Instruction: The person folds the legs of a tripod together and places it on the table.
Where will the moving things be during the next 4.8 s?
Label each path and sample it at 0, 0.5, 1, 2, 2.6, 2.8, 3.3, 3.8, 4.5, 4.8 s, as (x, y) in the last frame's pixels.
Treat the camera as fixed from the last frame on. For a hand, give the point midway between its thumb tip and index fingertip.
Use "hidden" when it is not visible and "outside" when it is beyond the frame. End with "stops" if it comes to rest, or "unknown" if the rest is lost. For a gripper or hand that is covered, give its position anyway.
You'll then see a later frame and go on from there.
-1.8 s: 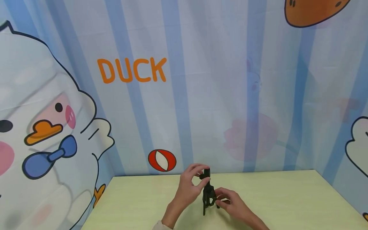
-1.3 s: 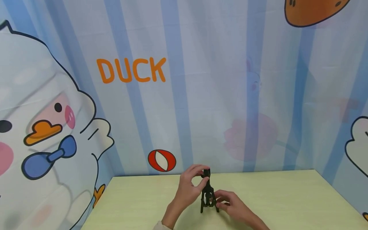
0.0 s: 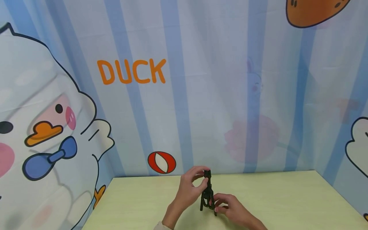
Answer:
right hand: (209, 199) (209, 198) (208, 198) (212, 190) (211, 192) (210, 192) (211, 195) stops

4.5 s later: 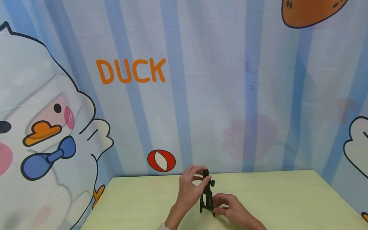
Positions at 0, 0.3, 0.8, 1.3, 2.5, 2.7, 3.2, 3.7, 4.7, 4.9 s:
left hand: (207, 169) (207, 169) (206, 168) (205, 168) (207, 169) (208, 170) (203, 170) (191, 176) (190, 193) (191, 194)
right hand: (209, 199) (209, 196) (211, 192) (210, 194) (207, 197) (205, 197) (204, 198) (212, 193) (220, 189) (220, 191)

